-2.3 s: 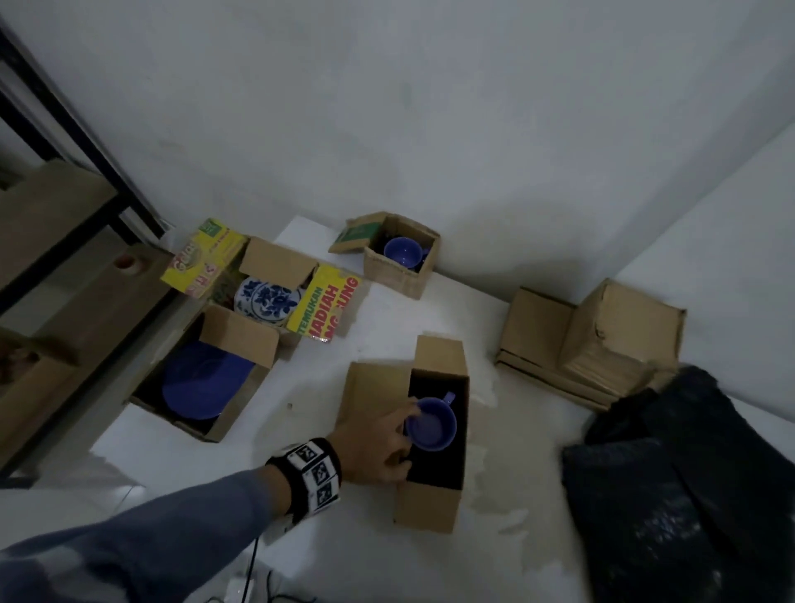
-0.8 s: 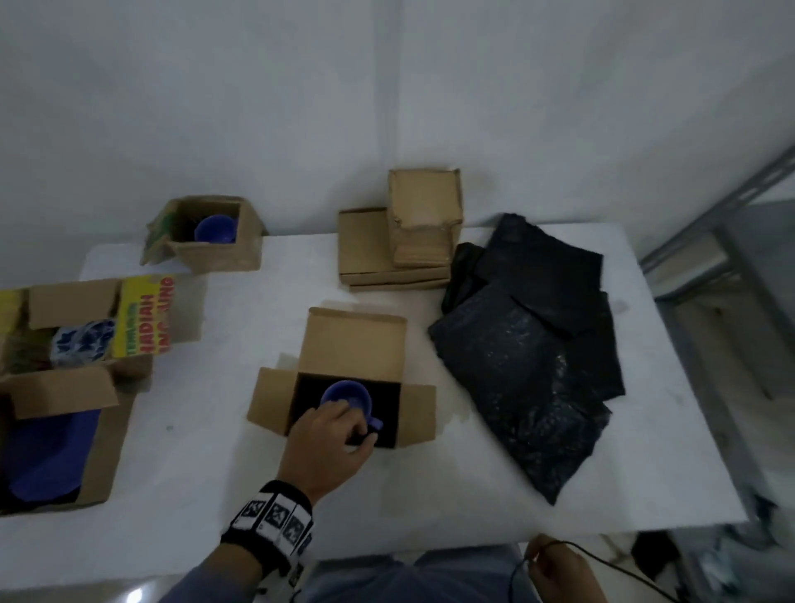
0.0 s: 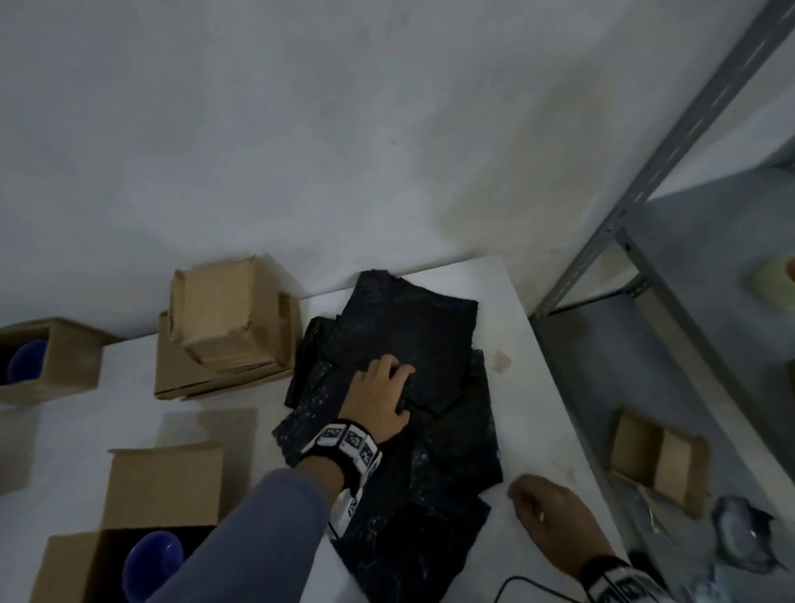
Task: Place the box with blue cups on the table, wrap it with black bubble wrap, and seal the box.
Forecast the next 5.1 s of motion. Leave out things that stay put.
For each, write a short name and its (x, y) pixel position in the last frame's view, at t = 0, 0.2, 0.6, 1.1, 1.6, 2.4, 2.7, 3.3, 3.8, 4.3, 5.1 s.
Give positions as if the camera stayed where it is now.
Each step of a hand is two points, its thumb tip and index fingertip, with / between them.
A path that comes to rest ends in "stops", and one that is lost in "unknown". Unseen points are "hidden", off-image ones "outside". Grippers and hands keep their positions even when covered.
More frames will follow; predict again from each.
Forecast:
long black bubble wrap sheet: (311, 354) (311, 354) (311, 354) (321, 361) (329, 368) (313, 420) (290, 411) (286, 460) (182, 550) (150, 577) (175, 555)
square black bubble wrap sheet: (407, 336) (410, 327) (420, 334) (424, 321) (423, 319) (445, 312) stops
left hand: (409, 409)/(412, 371) (423, 386)/(417, 382) (415, 398)/(407, 374) (363, 396)/(341, 386) (294, 360)/(299, 365) (240, 447)/(220, 417) (260, 470)/(260, 423) (191, 473)/(203, 465) (51, 594)/(13, 599) (33, 588)/(41, 545) (119, 597)/(146, 540)
right hand: (513, 502)/(506, 501) (490, 438)/(488, 433) (470, 356)/(471, 358) (470, 354)/(471, 354) (451, 363)/(465, 352) (309, 415)/(296, 414) (293, 404)/(288, 388) (320, 404)/(333, 331) (182, 525)/(204, 522) (169, 543)/(200, 508) outside/(203, 565)

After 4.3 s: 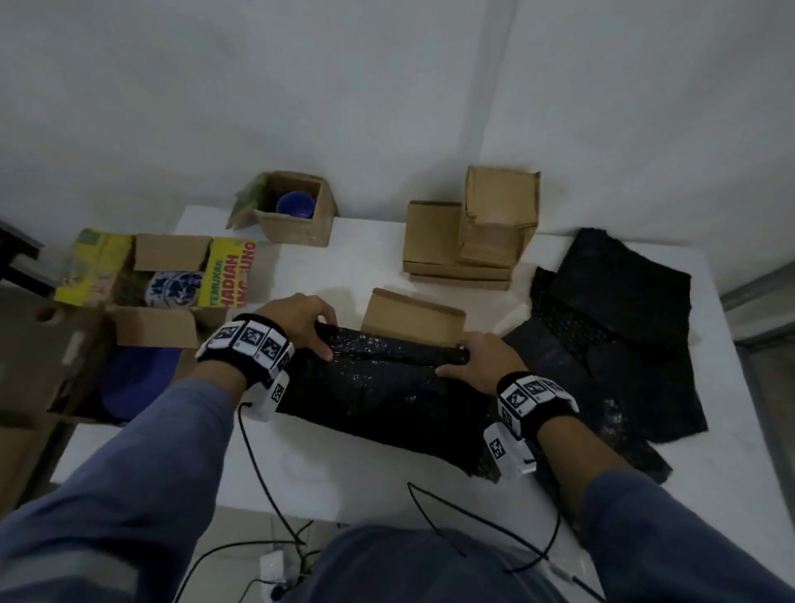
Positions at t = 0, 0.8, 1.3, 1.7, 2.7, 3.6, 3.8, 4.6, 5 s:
long black bubble wrap sheet: (385, 395) (394, 384) (394, 385) (393, 388) (392, 386) (391, 386) (390, 385) stops
left hand: (333, 361)/(332, 335) (365, 399)/(387, 367) (375, 407)/(385, 367) (375, 395)/(383, 372) (379, 409)/(379, 370) (365, 404)/(385, 364) (382, 413)/(384, 367) (369, 392)/(384, 365) (387, 381)/(381, 360)
right hand: (435, 368)/(450, 355) (429, 441)/(434, 401) (414, 418)/(428, 375) (412, 410)/(426, 388) (415, 415)/(430, 397) (413, 416)/(427, 384) (402, 412)/(426, 384) (414, 411)/(426, 386) (401, 405)/(420, 388)

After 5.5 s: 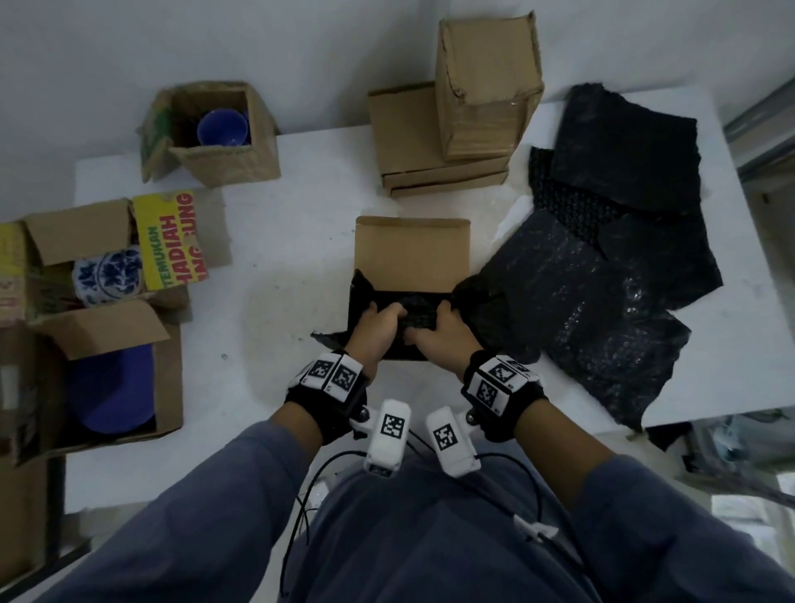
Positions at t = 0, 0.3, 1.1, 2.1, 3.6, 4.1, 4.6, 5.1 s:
left hand: (406, 305)/(389, 306) (409, 315)/(393, 313) (404, 310)/(385, 312) (405, 313)/(383, 300) (407, 307)/(393, 308) (404, 319)/(409, 290) (407, 319)/(407, 291) (409, 314)/(403, 297)
right hand: (399, 333)/(436, 305) (398, 327)/(444, 305) (410, 327)/(437, 306) (401, 327)/(440, 302) (398, 322)/(455, 298) (422, 335)/(437, 303) (405, 328)/(435, 303) (403, 330)/(453, 285)

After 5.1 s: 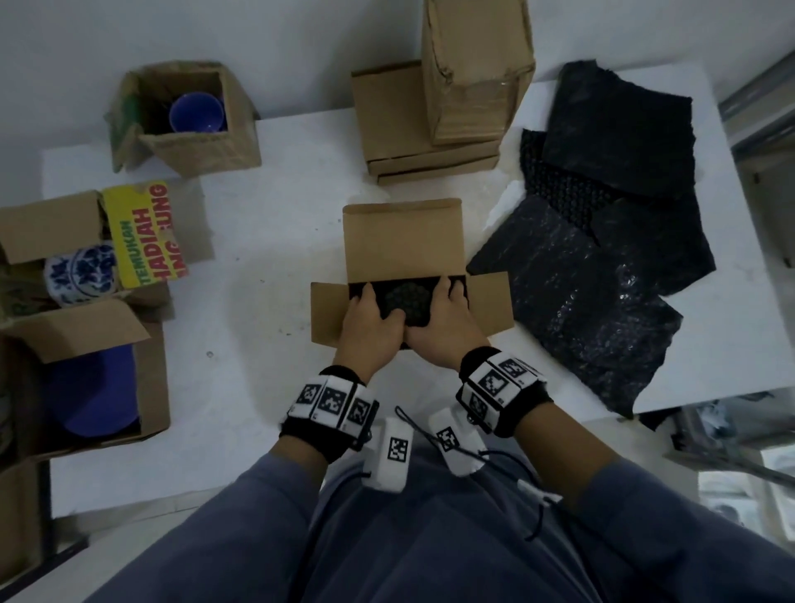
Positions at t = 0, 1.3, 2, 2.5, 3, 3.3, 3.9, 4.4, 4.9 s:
plain cardboard box with blue cup: (407, 292) (407, 292) (407, 292) (407, 292) (411, 303) (414, 311) (410, 300) (376, 279) (377, 295)
left hand: (399, 307)/(392, 289) (372, 328)/(382, 287) (362, 329)/(381, 286) (353, 328)/(378, 288) (356, 330)/(364, 281) (366, 327)/(340, 289) (377, 297)/(360, 272) (343, 280)/(324, 263) (337, 323)/(327, 289)
right hand: (393, 324)/(444, 276) (457, 323)/(445, 289) (459, 320)/(452, 299) (450, 311)/(451, 306) (460, 318)/(464, 278) (473, 314)/(492, 275) (449, 309)/(466, 257) (415, 286)/(426, 228) (423, 299)/(429, 265)

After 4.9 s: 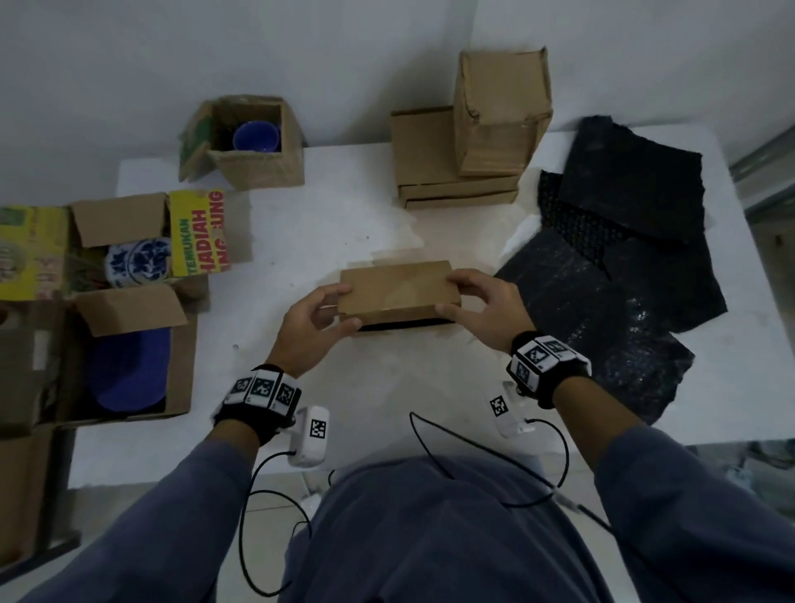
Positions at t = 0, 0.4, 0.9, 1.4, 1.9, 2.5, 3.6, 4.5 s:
plain cardboard box with blue cup: (397, 295) (398, 297) (397, 296) (404, 297) (401, 301) (387, 280) hidden (427, 117)
left hand: (358, 323)/(351, 292) (360, 335)/(355, 303) (357, 329)/(348, 329) (406, 328)/(391, 262) (410, 321)/(395, 271) (369, 308)/(348, 254) unknown
right hand: (438, 307)/(447, 279) (438, 322)/(445, 292) (445, 320)/(455, 320) (419, 341)/(416, 277) (408, 322)/(408, 269) (397, 330)/(415, 255) unknown

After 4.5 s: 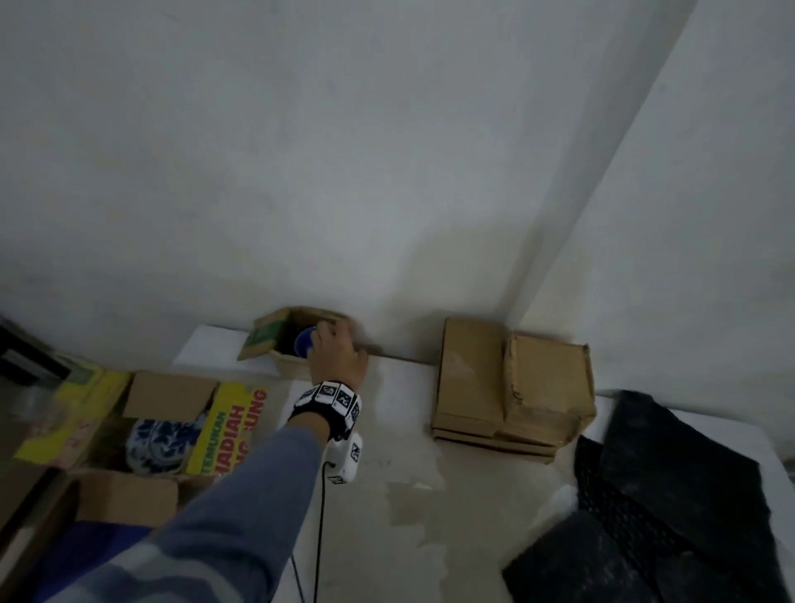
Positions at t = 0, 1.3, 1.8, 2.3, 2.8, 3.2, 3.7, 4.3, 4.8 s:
square black bubble wrap sheet: (689, 479) (689, 479) (689, 479) (689, 479) (689, 479) (618, 459) (683, 459) (580, 569) outside
textured black bubble wrap sheet: (658, 547) (658, 547) (683, 576) (697, 588) (634, 578) (575, 593) (674, 594) (665, 544) (665, 544)

